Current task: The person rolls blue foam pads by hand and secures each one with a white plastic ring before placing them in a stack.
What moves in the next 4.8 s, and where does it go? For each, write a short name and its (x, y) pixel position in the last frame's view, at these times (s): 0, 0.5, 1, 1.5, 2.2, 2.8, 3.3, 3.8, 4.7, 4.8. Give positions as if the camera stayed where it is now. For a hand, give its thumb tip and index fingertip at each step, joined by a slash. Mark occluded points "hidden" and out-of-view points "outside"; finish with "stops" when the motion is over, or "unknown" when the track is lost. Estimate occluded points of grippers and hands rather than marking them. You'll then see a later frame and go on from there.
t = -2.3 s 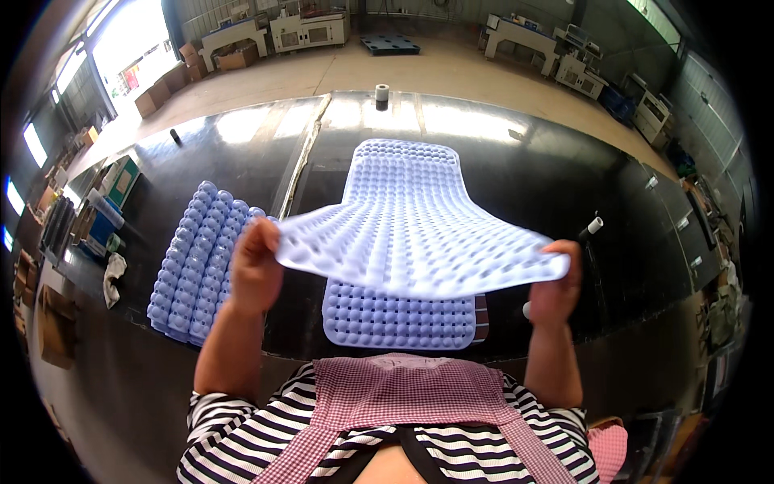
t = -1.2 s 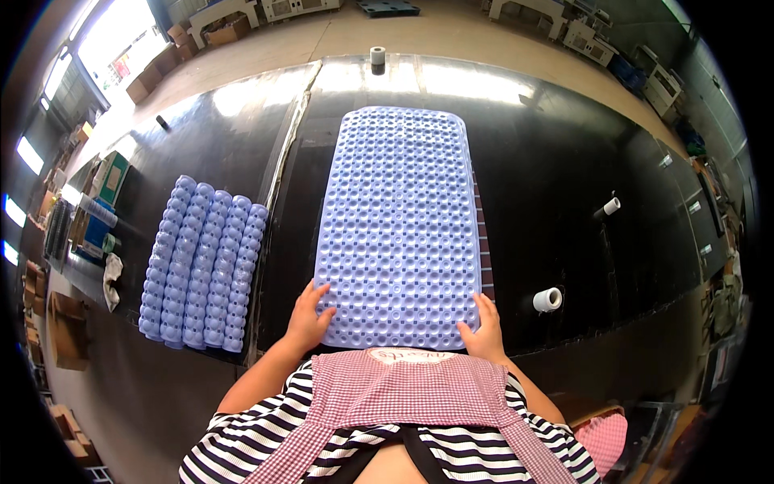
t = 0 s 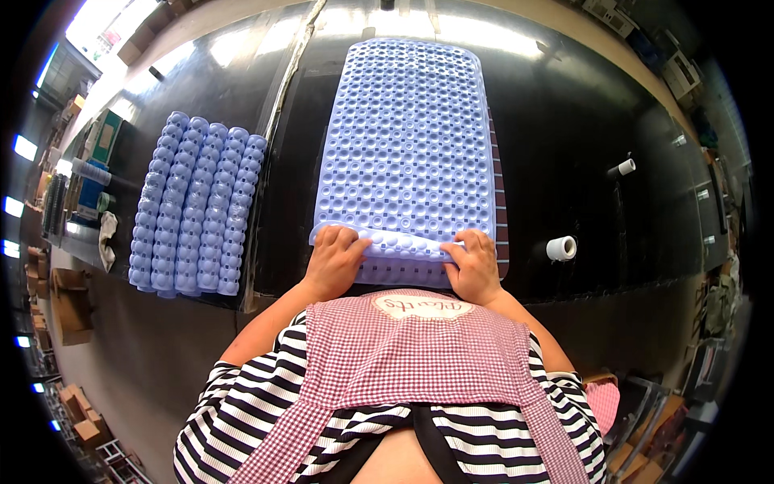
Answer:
blue bubble mat: (406, 151) (408, 155) (409, 154) (409, 148) (407, 133) (408, 115) (413, 116) (410, 155) (413, 117) (414, 123)
left hand: (357, 256)/(368, 241) (356, 272)/(365, 264) (359, 252)/(358, 242) (359, 238)/(356, 230) (400, 209)/(376, 168) (390, 163)/(391, 153) (393, 177)/(403, 161) (406, 190)/(408, 161) (409, 156)/(408, 129) (409, 159)/(408, 133)
right hand: (448, 263)/(445, 244) (451, 276)/(446, 269) (451, 259)/(452, 254) (452, 246)/(455, 240) (440, 208)/(455, 169) (420, 196)/(431, 158) (442, 180)/(441, 161) (442, 226)/(442, 204) (435, 152)/(434, 132) (435, 156)/(435, 135)

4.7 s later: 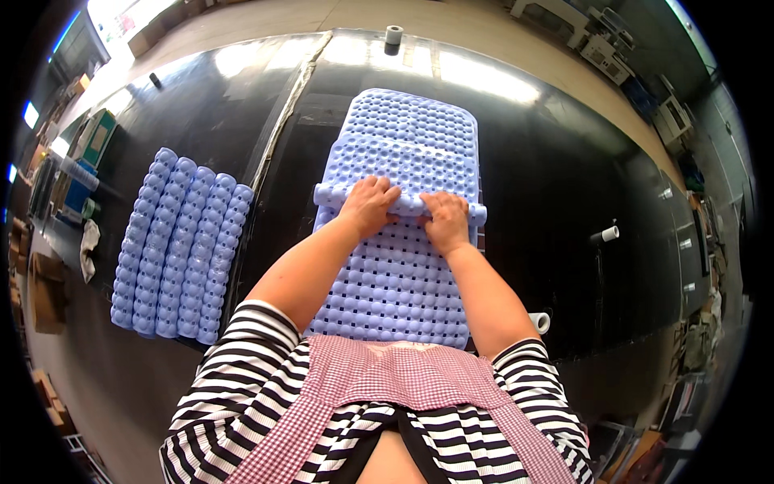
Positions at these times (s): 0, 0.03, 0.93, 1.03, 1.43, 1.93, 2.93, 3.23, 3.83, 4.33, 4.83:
blue bubble mat: (403, 184) (404, 190) (394, 246) (397, 248) (399, 249) (392, 295) (398, 305) (399, 308) (398, 264) (404, 223) (401, 282)
white plastic film roll: (539, 323) (539, 323) (539, 323) (539, 323) (539, 323) (480, 307) (393, 339) (399, 352) (410, 268) (411, 224) (411, 316)
left hand: (395, 224)/(397, 197) (394, 227)/(396, 201) (388, 263)/(392, 240) (390, 267)/(397, 238) (382, 265)/(393, 241) (378, 313)/(391, 293) (407, 280)/(405, 277) (402, 294)/(396, 278) (381, 282)/(392, 250) (389, 240)/(396, 209) (382, 291)/(388, 267)
right hand: (421, 222)/(423, 202) (421, 226)/(423, 205) (401, 267)/(400, 238) (403, 268)/(403, 240) (547, 305)/(548, 290) (477, 293)/(477, 289) (384, 337)/(424, 270) (384, 350)/(436, 286) (404, 266)/(406, 251) (404, 223)/(402, 214) (400, 316)/(405, 290)

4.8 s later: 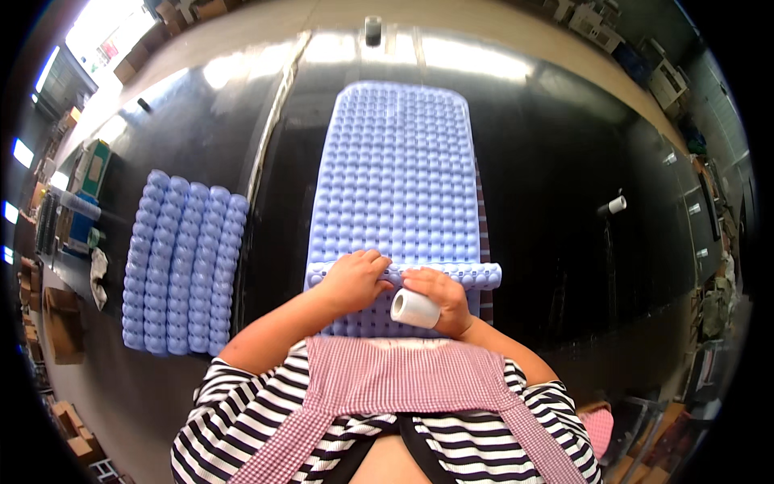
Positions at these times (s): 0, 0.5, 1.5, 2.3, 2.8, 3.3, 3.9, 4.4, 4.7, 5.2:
blue bubble mat: (403, 275) (398, 225) (397, 262) (400, 232) (395, 209) (251, 263) (239, 278) (243, 283) stops
blue bubble mat: (397, 200) (397, 200) (397, 200) (397, 200) (397, 200) (397, 200) (397, 200) (397, 200) (374, 260) (387, 339)
white plastic film roll: (415, 309) (413, 213) (421, 305) (409, 259) (446, 281) (526, 305) stops
left hand: (386, 285)/(389, 261) (381, 238)/(388, 224) (384, 271)/(381, 252) (392, 227)/(389, 219) (399, 220)/(383, 200) (262, 279)/(239, 274) (251, 289)/(232, 290) (327, 317)/(302, 295) (331, 323)/(310, 292) (243, 327)/(238, 275)
right hand: (405, 309)/(406, 283) (409, 207)/(405, 199) (414, 301)/(403, 289) (405, 256)/(400, 239) (435, 272)/(423, 274) (532, 303)/(532, 305) (539, 295)/(536, 298) (487, 320)/(503, 301) (458, 335)/(486, 310) (572, 351)/(565, 306)

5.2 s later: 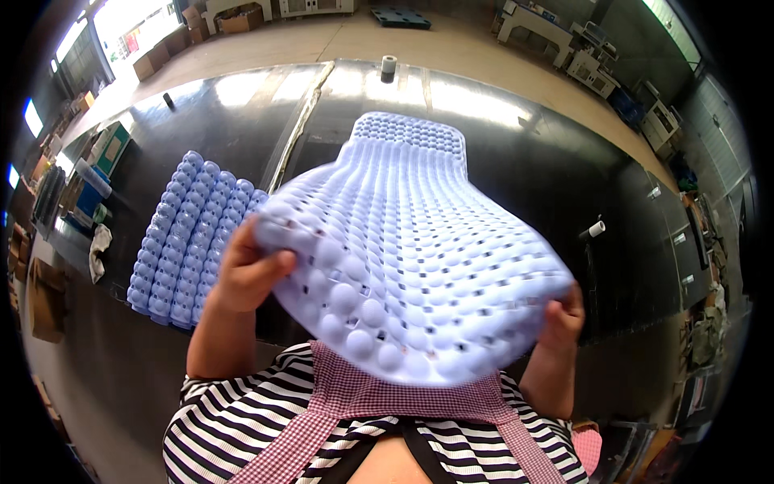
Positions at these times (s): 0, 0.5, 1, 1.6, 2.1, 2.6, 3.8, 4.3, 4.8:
blue bubble mat: (411, 254) (413, 195) (410, 219) (408, 229) (407, 233) (403, 230) (401, 203) (404, 192) (413, 182)
left hand: (287, 258)/(293, 215) (364, 58)/(363, 57) (345, 337)/(353, 318) (357, 291)/(359, 285) (345, 311)/(357, 302) (345, 308)/(353, 301) (382, 275)/(372, 239) (391, 243)/(389, 228) (381, 237)/(393, 214)
right hand: (553, 310)/(543, 275) (543, 102)/(528, 102) (423, 343)/(424, 326) (432, 316)/(436, 316) (426, 335)/(424, 323) (429, 328)/(426, 319) (420, 285)/(435, 250) (409, 280)/(425, 250) (426, 245)/(431, 229)

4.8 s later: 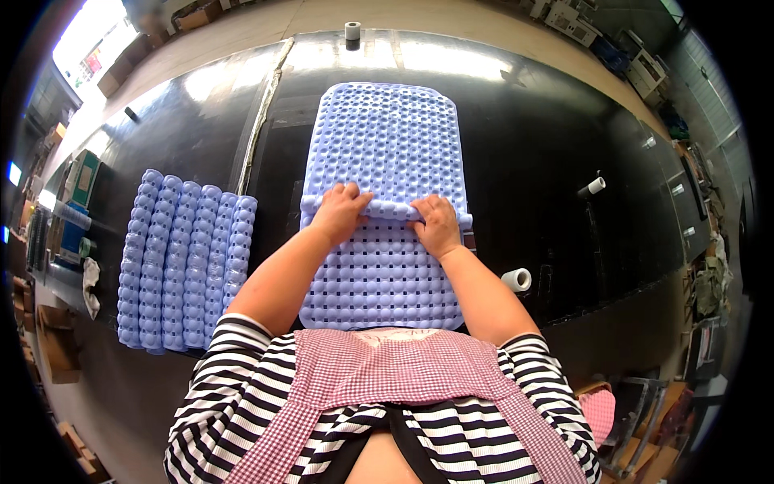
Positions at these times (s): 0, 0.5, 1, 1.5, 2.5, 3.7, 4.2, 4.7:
blue bubble mat: (387, 161) (385, 207) (389, 184) (389, 176) (377, 207) (375, 266) (380, 275) (375, 255)
white plastic film roll: (516, 281) (516, 281) (516, 281) (516, 281) (516, 281) (391, 270) (377, 312) (380, 247)
left hand: (362, 221)/(372, 195) (374, 263)/(381, 244) (385, 235)/(386, 199) (377, 220)/(382, 195) (395, 229)/(386, 190) (380, 294)/(370, 250) (383, 253)/(375, 246) (344, 271)/(346, 262)
right hand: (413, 224)/(415, 206) (416, 280)/(414, 252) (397, 200)/(402, 179) (408, 210)/(401, 196) (469, 224)/(468, 211) (387, 264)/(386, 264) (368, 302)/(394, 240) (379, 241)/(384, 210)

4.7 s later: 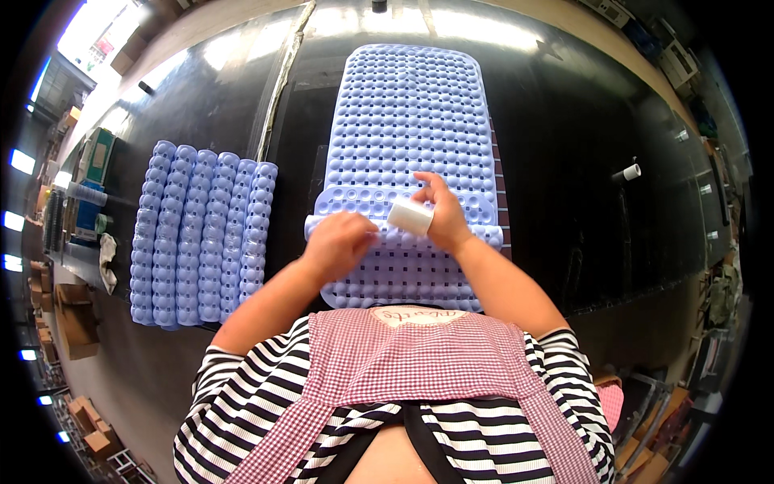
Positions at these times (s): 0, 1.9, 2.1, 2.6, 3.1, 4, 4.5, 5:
blue bubble mat: (404, 225) (406, 151) (409, 132) (401, 121) (215, 230) (227, 245) stops
blue bubble mat: (411, 151) (411, 151) (411, 151) (411, 151) (411, 151) (411, 151) (414, 173) (420, 146)
white plastic film roll: (410, 217) (421, 164) (420, 115) (461, 227) (563, 254) stops
left hand: (370, 241)/(373, 232) (389, 176)/(391, 167) (396, 173)/(402, 139) (404, 138)/(392, 122) (244, 256)/(217, 242) (342, 281)/(324, 254) (339, 267)/(347, 260) (117, 213)/(96, 165)
right hand: (408, 210)/(415, 177) (416, 165)/(412, 153) (417, 117)/(411, 114) (463, 219)/(450, 216) (570, 252)/(566, 253) (473, 281)/(495, 258) (481, 270)/(480, 261) (667, 266)/(677, 220)

